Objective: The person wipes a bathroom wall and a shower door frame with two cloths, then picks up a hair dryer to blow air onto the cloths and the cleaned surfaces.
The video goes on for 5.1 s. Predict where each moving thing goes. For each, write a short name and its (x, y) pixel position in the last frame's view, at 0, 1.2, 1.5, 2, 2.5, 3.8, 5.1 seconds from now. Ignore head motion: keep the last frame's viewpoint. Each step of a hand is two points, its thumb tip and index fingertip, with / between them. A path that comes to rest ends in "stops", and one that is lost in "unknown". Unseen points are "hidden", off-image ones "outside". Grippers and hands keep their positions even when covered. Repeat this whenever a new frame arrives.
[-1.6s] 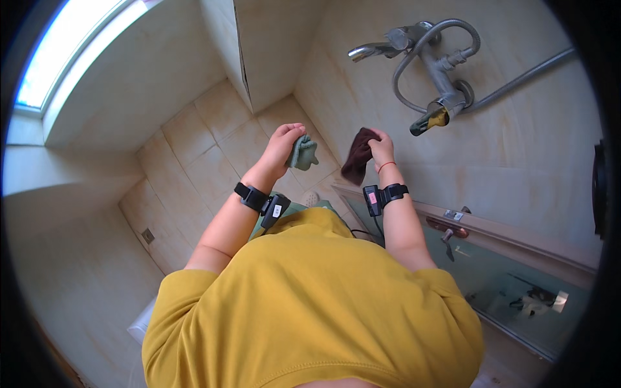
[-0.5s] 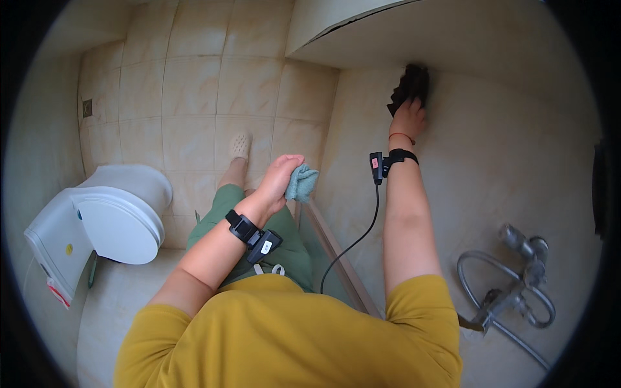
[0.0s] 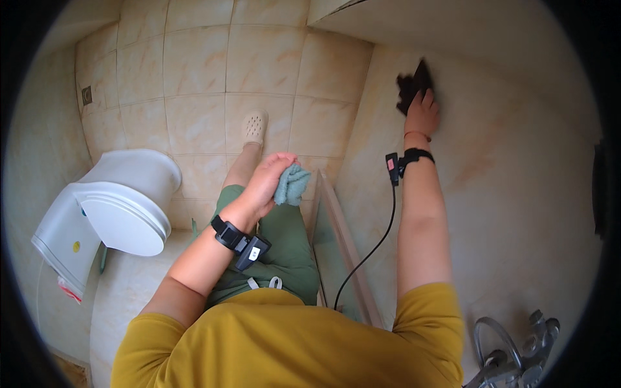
green cloth: (292, 185) (271, 386) (275, 379) (293, 384) (303, 374) (318, 361) (321, 366)
dark brown cloth: (413, 85) (321, 341) outside outside (365, 361) outside outside
left hand: (289, 156)/(296, 159) outside/(275, 384) (281, 383)/(284, 378) outside/(304, 383) (307, 376)/(309, 374) (328, 362)/(329, 357) (331, 367)/(330, 363)
right hand: (419, 102)/(421, 95) (344, 346)/(354, 335) outside outside (356, 362)/(358, 360) outside outside

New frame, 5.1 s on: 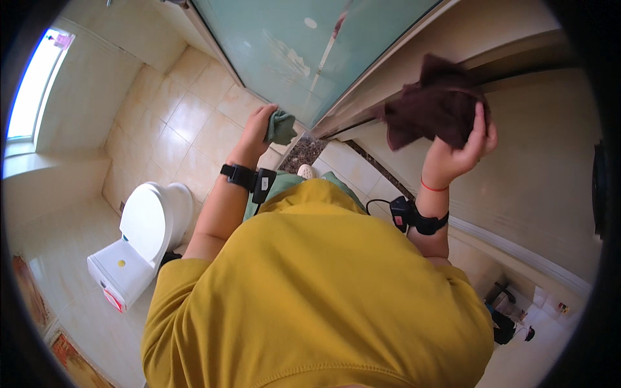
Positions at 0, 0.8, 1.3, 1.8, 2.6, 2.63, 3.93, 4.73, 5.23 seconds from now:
green cloth: (280, 127) (302, 132) (255, 133) (207, 117) (183, 115) (185, 117) (214, 122) (241, 153) (219, 176)
dark brown cloth: (435, 105) (407, 121) (328, 125) (261, 94) (195, 62) (197, 65) (264, 95) (282, 108) (193, 171)
left hand: (274, 105)/(279, 107) (296, 109)/(299, 113) (245, 115)/(249, 117) (198, 105)/(202, 107) (178, 116)/(180, 116) (180, 119)/(183, 119) (208, 123)/(210, 121) (234, 151)/(234, 150) (213, 178)/(207, 178)
right hand: (452, 112)/(476, 103) (425, 125)/(438, 116) (346, 118)/(339, 110) (263, 87)/(262, 80) (198, 62)/(200, 61) (198, 65)/(200, 63) (269, 97)/(267, 96) (286, 109)/(285, 107) (200, 162)/(190, 168)

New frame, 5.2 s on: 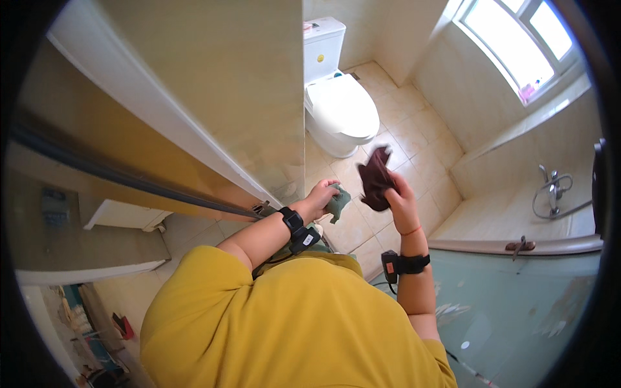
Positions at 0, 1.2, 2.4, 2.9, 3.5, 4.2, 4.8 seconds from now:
green cloth: (338, 202) (226, 253) (213, 246) (215, 243) (226, 243) (228, 244) (228, 239)
dark brown cloth: (376, 178) (221, 212) (192, 193) (242, 211) (233, 190) (257, 228) (258, 226)
left hand: (339, 193)/(340, 184) (223, 232)/(228, 230) (208, 231)/(216, 223) (211, 228)/(216, 224) (224, 232)/(227, 231) (225, 232)/(228, 228) (225, 228)/(228, 226)
right hand: (385, 194)/(382, 175) (222, 202)/(230, 189) (192, 203)/(192, 185) (243, 206)/(247, 196) (233, 201)/(230, 191) (256, 228)/(259, 228) (260, 223)/(262, 217)

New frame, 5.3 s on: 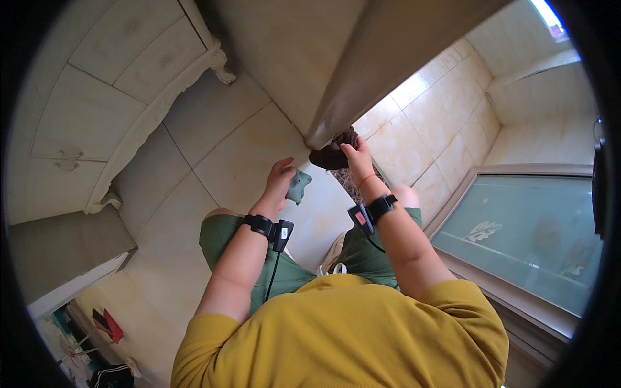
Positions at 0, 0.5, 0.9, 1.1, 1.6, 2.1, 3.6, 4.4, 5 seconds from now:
green cloth: (298, 185) (314, 195) (327, 193) (316, 208) (279, 190) (294, 209) (287, 200) (290, 209) (245, 185)
dark brown cloth: (333, 152) (371, 132) (347, 160) (335, 163) (331, 166) (320, 162) (317, 177) (333, 202) (312, 159)
left hand: (295, 169)/(293, 160) (315, 176)/(310, 165) (333, 168)/(334, 155) (320, 172)/(329, 165) (261, 152)/(269, 151) (298, 172)/(296, 170) (296, 178)/(284, 149) (302, 183)/(295, 170) (250, 157)/(241, 151)
right hand: (343, 144)/(343, 136) (374, 132)/(381, 117) (358, 174)/(354, 150) (348, 174)/(342, 152) (371, 168)/(365, 147) (349, 177)/(335, 144) (330, 179)/(315, 146) (340, 185)/(339, 166) (369, 145)/(368, 144)

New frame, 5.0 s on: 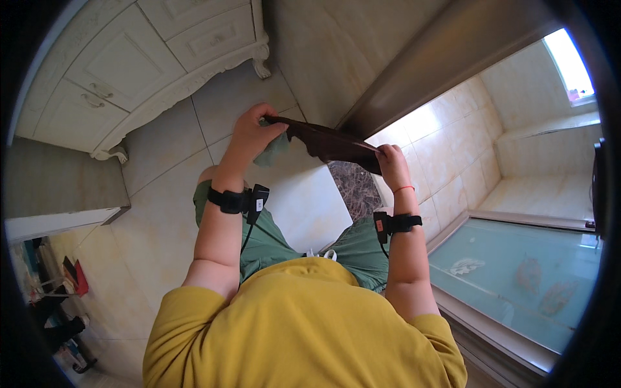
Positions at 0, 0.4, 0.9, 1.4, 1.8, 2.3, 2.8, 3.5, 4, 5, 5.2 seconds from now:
green cloth: (273, 146) (303, 165) (297, 177) (310, 163) (290, 165) (296, 170) (303, 175) (312, 162) (302, 193) (304, 192) (308, 196)
dark brown cloth: (332, 145) (341, 172) (333, 154) (331, 161) (334, 151) (341, 189) (339, 169) (358, 185) (373, 109) (338, 164) (328, 144)
left hand: (285, 124)/(278, 118) (318, 143)/(311, 143) (313, 155)/(314, 143) (319, 145)/(315, 138) (307, 138)/(301, 135) (313, 141)/(316, 150) (320, 156)/(321, 147) (325, 144)/(322, 130) (312, 179)/(306, 172) (313, 176)/(307, 168) (317, 182)/(313, 174)
right hand: (379, 150)/(379, 150) (355, 143)/(341, 151) (346, 158)/(335, 148) (368, 167)/(364, 159) (365, 160)/(362, 154) (358, 176)/(344, 162) (351, 161)/(347, 162) (377, 171)/(377, 165) (355, 131)/(352, 119) (353, 154)/(351, 147) (347, 146)/(341, 140)

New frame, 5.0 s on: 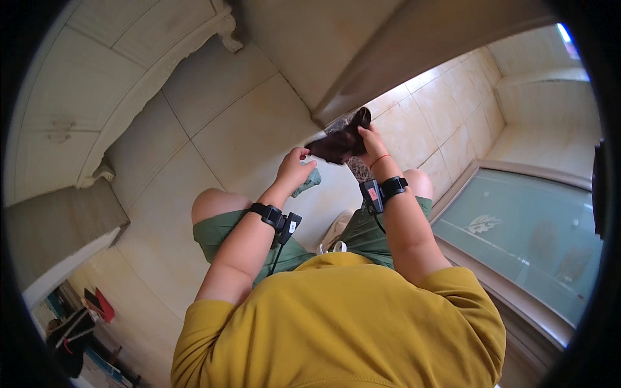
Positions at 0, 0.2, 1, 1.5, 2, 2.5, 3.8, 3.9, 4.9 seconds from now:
green cloth: (309, 181) (313, 185) (341, 189) (375, 177) (390, 162) (395, 168) (529, 137) (523, 119) (494, 139)
dark brown cloth: (341, 142) (325, 120) (424, 82) (478, 81) (388, 107) (412, 95) hidden hidden (592, 161)
left hand: (315, 163)/(306, 153) (321, 168)/(313, 158) (352, 168)/(342, 152) (394, 161)/(382, 136) (404, 149)/(393, 134) (405, 154)/(395, 139) (541, 117)/(517, 104) (537, 100)/(508, 84) (511, 117)/(483, 100)
right hand: (355, 128)/(351, 120) (347, 119)/(339, 113) (416, 101)/(422, 76) (474, 100)/(485, 75) (396, 101)/(391, 95) (421, 93)/(415, 85) unknown

